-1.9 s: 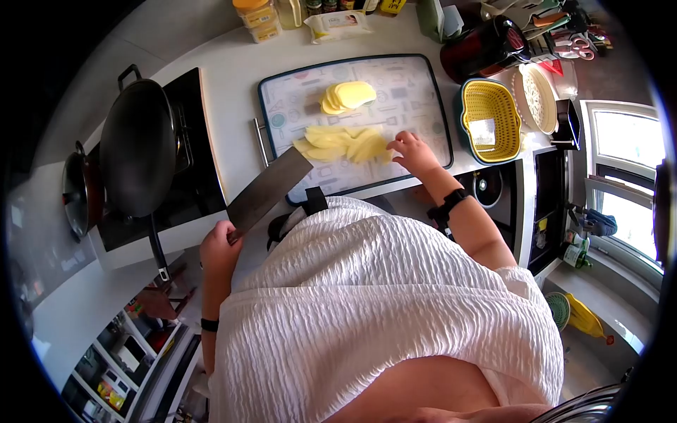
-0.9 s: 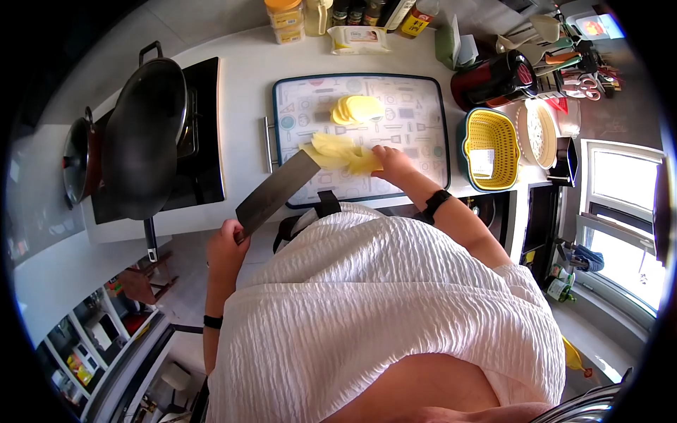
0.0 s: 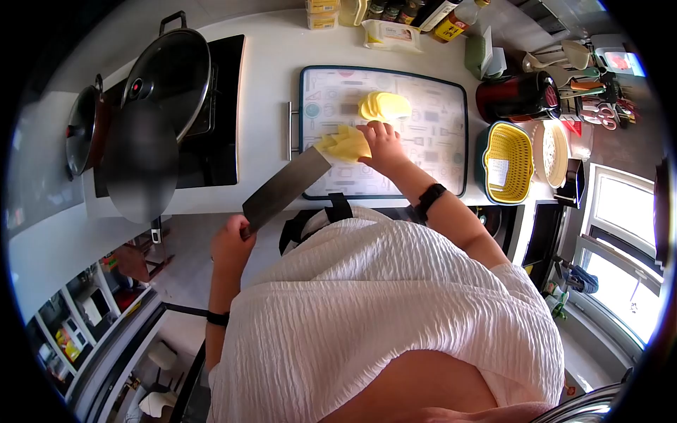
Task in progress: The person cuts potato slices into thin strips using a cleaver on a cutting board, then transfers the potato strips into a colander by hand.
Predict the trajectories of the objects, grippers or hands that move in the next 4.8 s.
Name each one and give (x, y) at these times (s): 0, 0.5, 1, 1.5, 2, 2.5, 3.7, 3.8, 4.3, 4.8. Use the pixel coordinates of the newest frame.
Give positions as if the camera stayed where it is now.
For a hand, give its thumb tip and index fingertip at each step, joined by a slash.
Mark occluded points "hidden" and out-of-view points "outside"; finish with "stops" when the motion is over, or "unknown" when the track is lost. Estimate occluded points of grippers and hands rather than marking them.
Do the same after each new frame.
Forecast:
steel cleaver: (281, 191) (284, 191) (294, 189) (348, 180) (355, 152) (350, 138) (291, 174) (293, 173) (324, 155) (391, 137)
loose pile of potato slices: (344, 145) (333, 127) (341, 126) (341, 126) (341, 126) (342, 122) stops
neat stack of oval potato slices: (385, 106) (385, 106) (377, 104) (371, 111) (425, 111) (440, 112) stops
small batch of potato pieces: hidden hidden hidden hidden hidden hidden (402, 152) (400, 154) (399, 168) (399, 170)
left hand: (252, 232)/(244, 224) (257, 230)/(247, 223) (265, 229)/(257, 218) (313, 195)/(319, 186) (324, 159)/(327, 148) (315, 153)/(315, 141) (258, 212)/(254, 201) (259, 210)/(255, 199) (286, 185)/(285, 174) (352, 154)/(364, 141)
right hand: (361, 159)/(360, 130) (353, 141)/(336, 134) (383, 119)/(382, 87) (376, 129)/(377, 103) (425, 122)/(431, 108) (435, 129)/(456, 108) (408, 158)/(409, 145) (404, 162)/(405, 146) (404, 177)/(405, 166) (397, 186)/(403, 156)

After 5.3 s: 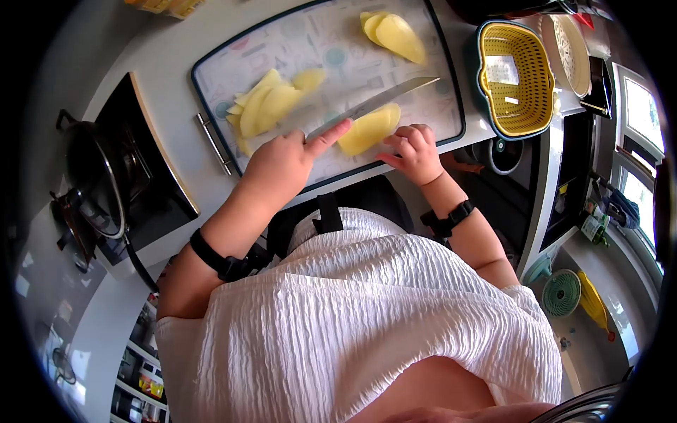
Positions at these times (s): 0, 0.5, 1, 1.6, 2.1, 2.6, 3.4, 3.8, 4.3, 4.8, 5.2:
steel cleaver: (354, 113) (364, 130) (353, 113) (356, 117) (366, 128) (367, 127) (369, 126) (364, 130) (374, 123) (362, 132) (375, 124)
small batch of potato pieces: (369, 129) (372, 118) (364, 132) (361, 138) (364, 116) stops
left hand: (301, 154)/(343, 123) (313, 164)/(354, 143) (297, 155)/(334, 126) (300, 158)/(339, 132) (311, 167)/(353, 148) (312, 168)/(356, 148) (316, 167)/(358, 147) (308, 171)/(352, 151) (319, 157)/(362, 138) (305, 174)/(349, 154) (318, 157)/(361, 141)
right hand: (381, 156)/(386, 137) (366, 162)/(360, 144) (365, 152)/(361, 124) (374, 153)/(363, 133) (371, 153)/(360, 137) (369, 151)/(361, 134) (370, 149)/(361, 129) (371, 150)/(361, 130) (369, 149)/(362, 128) (368, 150)/(359, 129) (371, 151)/(364, 132)

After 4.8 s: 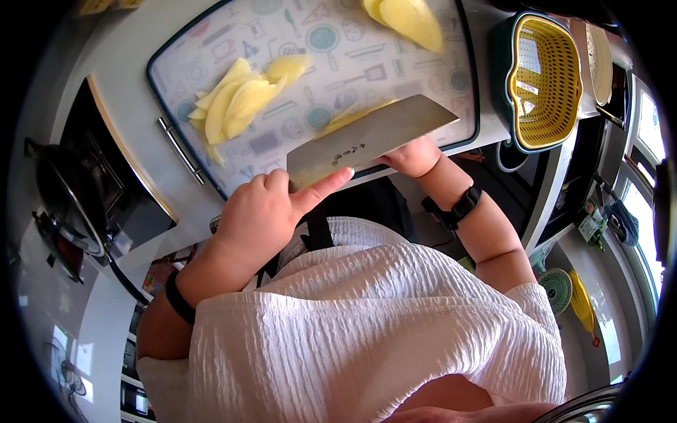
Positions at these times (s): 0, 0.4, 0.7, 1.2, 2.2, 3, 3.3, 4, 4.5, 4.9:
steel cleaver: (355, 144) (372, 131) (353, 148) (362, 137) (370, 135) (376, 134) (360, 150) (366, 146) (361, 151) (369, 140)
left hand: (285, 197)/(339, 174) (300, 173)/(354, 154) (289, 197)/(343, 177) (290, 180)/(344, 161) (302, 178)/(355, 160) (305, 176)/(361, 158) (289, 200)/(340, 180) (295, 195)/(347, 176) (288, 204)/(337, 182) (298, 185)/(356, 163)

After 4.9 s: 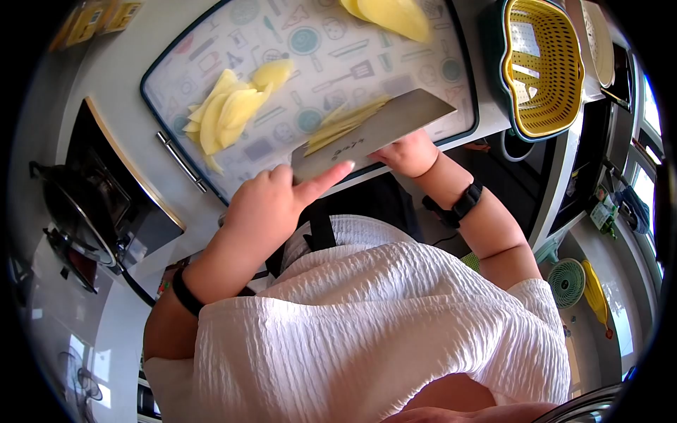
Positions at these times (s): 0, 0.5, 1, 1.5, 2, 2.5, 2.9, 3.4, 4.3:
steel cleaver: (359, 141) (351, 153) (355, 141) (348, 153) (365, 140) (351, 152) (368, 140) (353, 154) (354, 154)
small batch of potato pieces: (344, 125) (340, 130) (341, 126) (335, 133) (349, 124) (339, 133) (352, 123) (339, 134) (340, 139)
left hand: (292, 190)/(345, 165) (283, 207)/(330, 186) (288, 189)/(340, 169) (277, 208)/(329, 188) (299, 188)/(351, 168) (282, 206)/(336, 185) (299, 185)/(352, 166) (283, 206)/(335, 185) (282, 208)/(335, 187)

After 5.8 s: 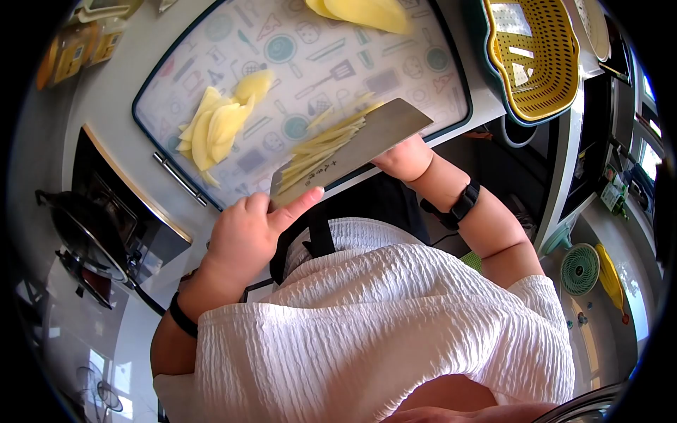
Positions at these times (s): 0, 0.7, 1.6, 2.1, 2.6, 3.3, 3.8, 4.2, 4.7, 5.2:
steel cleaver: (337, 158) (341, 157) (348, 158) (344, 158) (353, 144) (346, 162) (327, 173) (342, 170) (348, 180) (343, 177)
small batch of potato pieces: (325, 146) (326, 145) (333, 144) (330, 145) (336, 128) (330, 149) (349, 113) (350, 121) (345, 126) (332, 133)
left hand: (268, 213)/(318, 191) (273, 211)/(322, 190) (279, 212)/(325, 192) (275, 214)/(325, 192) (285, 191)/(336, 166) (288, 190)/(342, 169) (314, 193)/(342, 178) (318, 192)/(314, 180) (324, 210)/(321, 191) (317, 208)/(317, 188)
right hand: (362, 146)/(351, 136) (364, 148)/(354, 135) (364, 149)/(354, 136) (365, 147)/(356, 133) (359, 155)/(352, 145) (402, 188)/(397, 172) (328, 111)/(309, 108) (335, 128)/(318, 122) (334, 118)/(318, 109) (319, 132)/(316, 117)

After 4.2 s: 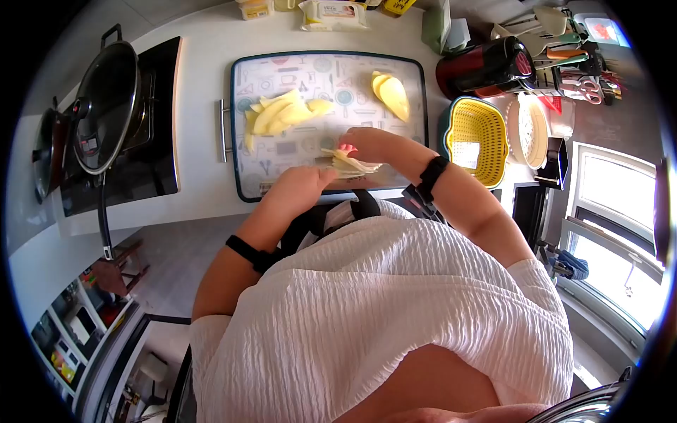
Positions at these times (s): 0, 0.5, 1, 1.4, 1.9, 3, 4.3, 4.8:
steel cleaver: (349, 176) (351, 182) (351, 177) (352, 174) (391, 161) (464, 159) (286, 157) (274, 164)
small batch of potato pieces: (353, 163) (348, 165) (339, 165) (342, 161) (396, 149) (476, 151) (467, 146) (467, 146)
left hand: (329, 183)/(326, 178) (325, 198)/(331, 183) (325, 191)/(333, 177) (323, 190)/(333, 176) (365, 173)/(384, 164) (439, 160)/(451, 158) (250, 214)/(250, 192) (237, 217)/(237, 196)
right hand: (351, 155)/(341, 149) (352, 150)/(344, 142) (342, 153)/(341, 145) (350, 165)/(343, 147) (402, 163)/(414, 127) (485, 155)/(487, 147) (375, 153)/(381, 126) (350, 153)/(347, 144)

